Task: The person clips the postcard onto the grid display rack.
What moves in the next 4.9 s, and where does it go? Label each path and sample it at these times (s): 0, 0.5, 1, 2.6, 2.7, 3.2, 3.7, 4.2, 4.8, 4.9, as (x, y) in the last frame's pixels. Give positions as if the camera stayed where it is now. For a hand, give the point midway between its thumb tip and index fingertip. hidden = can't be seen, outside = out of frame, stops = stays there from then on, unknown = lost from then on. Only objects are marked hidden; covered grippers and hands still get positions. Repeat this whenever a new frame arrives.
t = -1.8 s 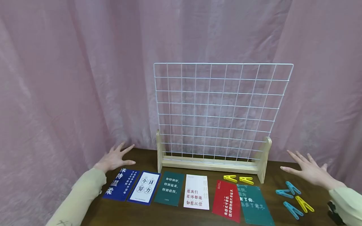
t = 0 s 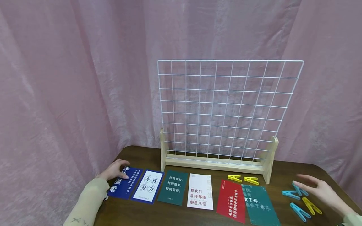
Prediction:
dark blue postcard with white text: (124, 183) (124, 182) (122, 179) (127, 161) (128, 160) (132, 156) (133, 152) (139, 147) (147, 145) (148, 145)
blue clothespin: (300, 190) (300, 190) (300, 189) hidden (299, 183) (297, 172) (300, 164) (293, 156) (279, 149) (275, 148)
left hand: (129, 170) (126, 172) (123, 167) (125, 147) (125, 146) (130, 142) (130, 138) (134, 133) (142, 130) (143, 130)

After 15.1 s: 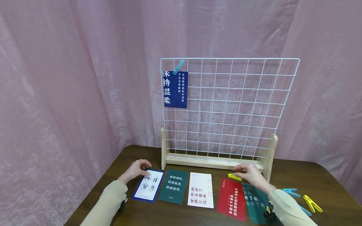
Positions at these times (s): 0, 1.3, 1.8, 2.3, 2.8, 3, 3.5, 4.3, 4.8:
white postcard with blue border: (149, 185) (149, 185) (150, 184) (149, 184) (142, 171) (143, 164) (154, 149) (183, 136) (195, 131)
yellow clothespin: (235, 176) (235, 176) (235, 175) (234, 172) (234, 166) (234, 164) (235, 160) (236, 144) (234, 128)
left hand: (149, 170) (148, 172) (148, 172) (146, 169) (137, 155) (136, 149) (143, 135) (172, 120) (183, 115)
right hand: (231, 171) (232, 175) (232, 174) (232, 172) (232, 166) (232, 164) (233, 160) (235, 144) (234, 129)

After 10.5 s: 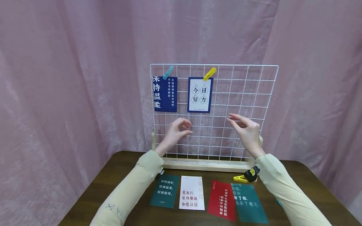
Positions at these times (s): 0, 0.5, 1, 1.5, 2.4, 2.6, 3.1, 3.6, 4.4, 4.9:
dark green postcard with three text lines: (165, 191) (165, 191) (165, 191) (165, 191) (165, 191) (165, 191) (166, 193) (166, 193) (163, 181) (166, 170)

